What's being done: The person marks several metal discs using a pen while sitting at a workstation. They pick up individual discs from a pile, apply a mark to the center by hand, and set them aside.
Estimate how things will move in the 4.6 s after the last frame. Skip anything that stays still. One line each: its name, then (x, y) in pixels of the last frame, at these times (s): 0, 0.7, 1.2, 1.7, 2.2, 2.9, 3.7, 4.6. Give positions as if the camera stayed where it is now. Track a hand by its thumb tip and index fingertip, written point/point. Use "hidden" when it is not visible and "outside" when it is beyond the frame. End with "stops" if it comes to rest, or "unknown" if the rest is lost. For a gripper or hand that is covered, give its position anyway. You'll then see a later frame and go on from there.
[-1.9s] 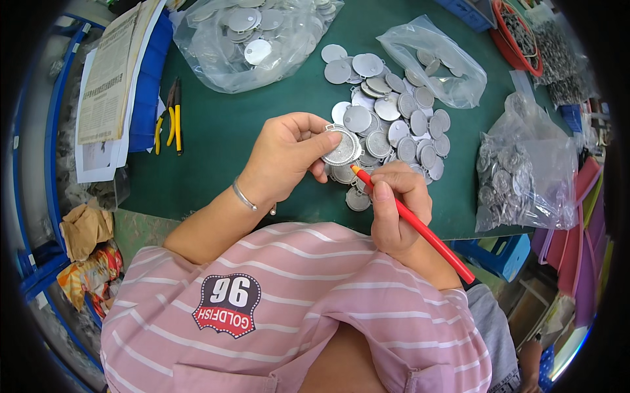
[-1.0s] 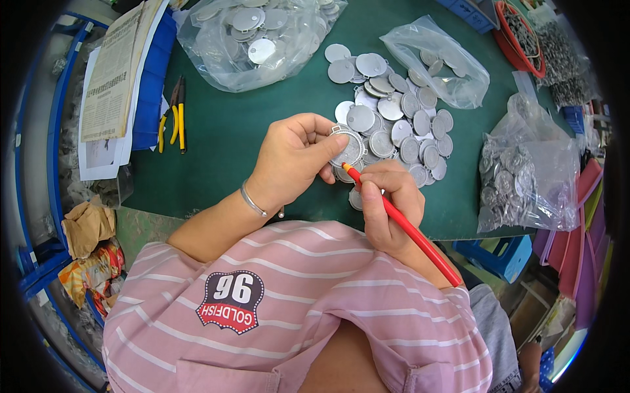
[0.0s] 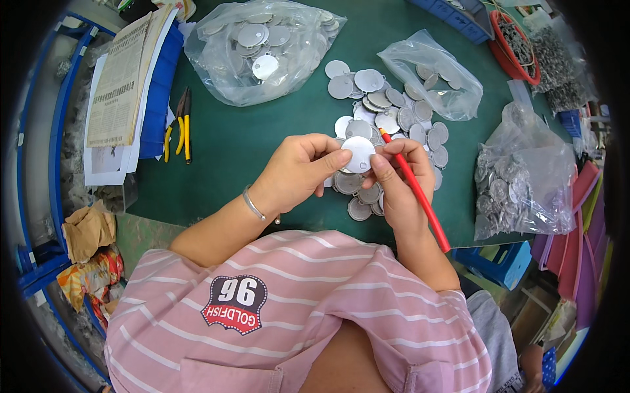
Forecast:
red pen: (417, 191) (434, 195) (429, 196) (405, 194) (417, 222) (407, 237) (411, 230) (401, 239)
silver metal disc: (357, 154) (306, 108) (268, 77) stops
silver metal disc: hidden (340, 150) (342, 150) (356, 168) (346, 152) (348, 161) (350, 162) (346, 160)
left hand: (349, 152)/(343, 162) (277, 64)/(287, 60) (349, 147)/(340, 133) (355, 164)/(353, 158) (345, 143)/(342, 139) (347, 149)/(343, 148) (347, 152)/(346, 147) (343, 149)/(341, 151)
right hand: (378, 157)/(384, 149) (409, 159)/(409, 150) (400, 162)/(405, 152) (377, 157)/(380, 146) (388, 188)/(392, 189) (375, 199)/(383, 202) (379, 193)/(385, 193) (365, 204)/(375, 204)

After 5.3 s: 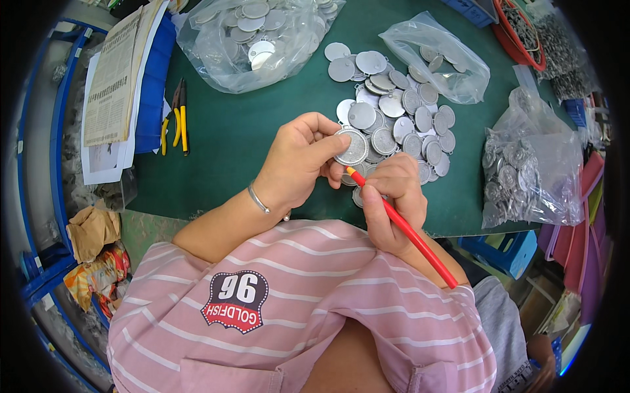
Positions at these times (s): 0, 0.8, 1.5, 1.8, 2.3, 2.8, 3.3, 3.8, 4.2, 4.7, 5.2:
red pen: (403, 225) (408, 204) (433, 215) (430, 221) (405, 202) (412, 200) (411, 201) (429, 225) stops
silver metal disc: (349, 146) (368, 149) (287, 71) (254, 45) stops
silver metal disc: hidden hidden (324, 143) (323, 141) (333, 176) (313, 169) (354, 157) (346, 145) (348, 151) (351, 159) (349, 160)
left hand: (348, 134)/(342, 136) (351, 132)/(362, 136) (256, 45)/(263, 40) (326, 157)/(332, 131) (332, 130)/(333, 131) (323, 163)/(321, 146) (350, 151)/(347, 146) (341, 139)/(338, 137) (344, 145)/(341, 142) (348, 155)/(345, 148) unknown
right hand: (364, 187)/(373, 186) (376, 165)/(397, 151) (418, 172)/(409, 169) (411, 179)/(404, 175) (377, 165)/(386, 149) (381, 162)/(388, 146) (378, 159)/(381, 144) (396, 185)/(401, 187) (387, 181)/(393, 184) (382, 181)/(388, 182) (383, 182)/(388, 186)

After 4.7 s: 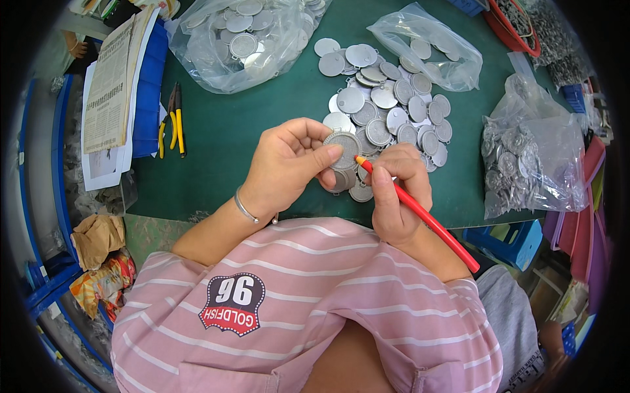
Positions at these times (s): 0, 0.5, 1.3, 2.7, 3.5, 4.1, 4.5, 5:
red pen: (418, 211) (421, 214) (418, 211) (415, 214) (407, 215) (402, 211) (417, 181) (429, 185)
silver metal disc: (342, 150) (340, 151) (338, 153) (336, 147) (335, 144) (334, 138) (352, 145) (285, 76)
right hand: (375, 171)/(381, 172) (376, 173)/(382, 176) (374, 171)/(379, 173) (366, 173)/(373, 173) (361, 178)/(367, 176) (354, 176)/(359, 172) (376, 147)/(378, 136) (399, 143)/(397, 134)

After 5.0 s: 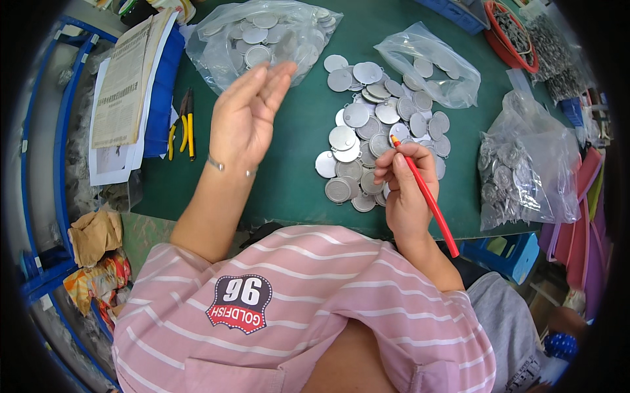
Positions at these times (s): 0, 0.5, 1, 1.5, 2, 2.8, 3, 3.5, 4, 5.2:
red pen: (427, 196) (423, 196) (411, 190) (403, 194) (420, 212) (413, 220) (418, 218) (418, 216) (420, 217) (410, 221)
silver metal disc: (299, 91) (244, 38) stops
silver metal disc: (343, 138) (342, 134) (337, 139) (349, 160) (343, 147) (344, 155) (342, 150) (349, 160) (349, 161) (343, 151)
left hand: (276, 76)/(282, 69) (340, 141)/(338, 131) (339, 155)/(344, 133) (351, 148)/(349, 134) (340, 141)/(341, 137) (340, 146)/(343, 144) (337, 143)/(342, 140) (344, 153)/(349, 146) (345, 155)/(350, 147) (339, 143)/(344, 136)
right hand: (401, 156)/(398, 148) (393, 156)/(394, 147) (380, 155)/(387, 138) (362, 162)/(370, 151) (398, 173)/(398, 158) (374, 182)/(379, 184) (381, 182)/(384, 184) (382, 178)/(385, 179) (389, 179)/(391, 178) (372, 185)/(378, 183)

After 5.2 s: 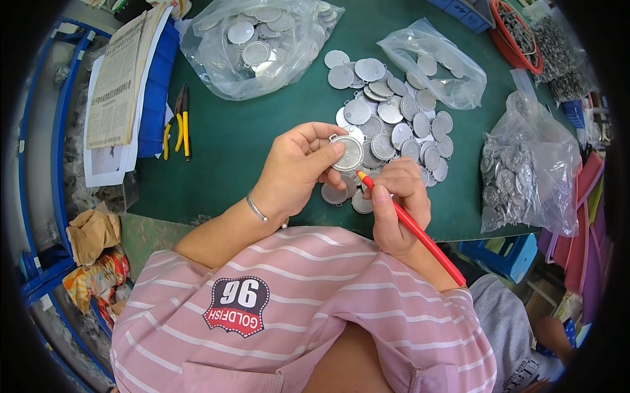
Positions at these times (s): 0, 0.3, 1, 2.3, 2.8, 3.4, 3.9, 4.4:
red pen: (412, 227) (412, 227) (415, 227) (427, 197) (429, 197) (416, 200) (409, 203) (412, 204)
silver metal disc: (345, 153) (346, 157) (343, 154) (363, 155) (256, 41) stops
silver metal disc: hidden hidden hidden hidden (346, 165) (355, 149) (357, 158) (357, 158)
left hand: (341, 144)/(346, 137) (343, 148)/(347, 140) (339, 145)/(338, 138) (341, 147)/(346, 154) (337, 148)/(335, 126) (348, 144)/(352, 140) (351, 165)/(357, 148) (350, 162)/(355, 138)
right hand: (375, 189)/(380, 188) (372, 187)/(378, 188) (371, 191)/(376, 192) (399, 153)/(397, 146) (403, 156)/(401, 150) (389, 162)/(396, 148) (378, 169)/(392, 150) (383, 168)/(393, 153)

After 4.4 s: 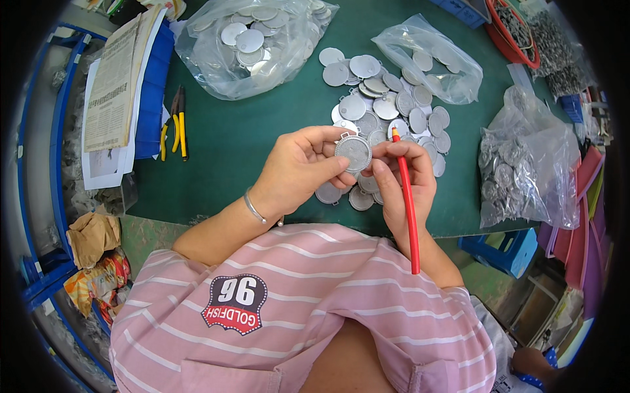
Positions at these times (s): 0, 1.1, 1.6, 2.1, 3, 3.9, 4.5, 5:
red pen: (408, 199) (405, 202) (430, 212) (433, 211) (425, 214) (406, 212) (438, 179) (424, 175)
silver metal disc: (352, 154) (350, 154) (349, 153) (343, 147) (342, 147) (343, 145) (368, 156) (335, 94)
left hand: (346, 159)/(350, 135) (347, 156)/(349, 135) (347, 156)/(350, 134) (340, 150)/(342, 128) (337, 149)/(337, 128) (325, 131)/(336, 128) (346, 152)/(351, 154) (312, 100)/(316, 97)
right hand: (379, 164)/(388, 149) (371, 170)/(380, 153) (396, 178)/(397, 179) (394, 176)/(396, 178) (381, 183)/(387, 185) (374, 176)/(378, 165) (408, 139)/(407, 130) (393, 135)/(399, 128)

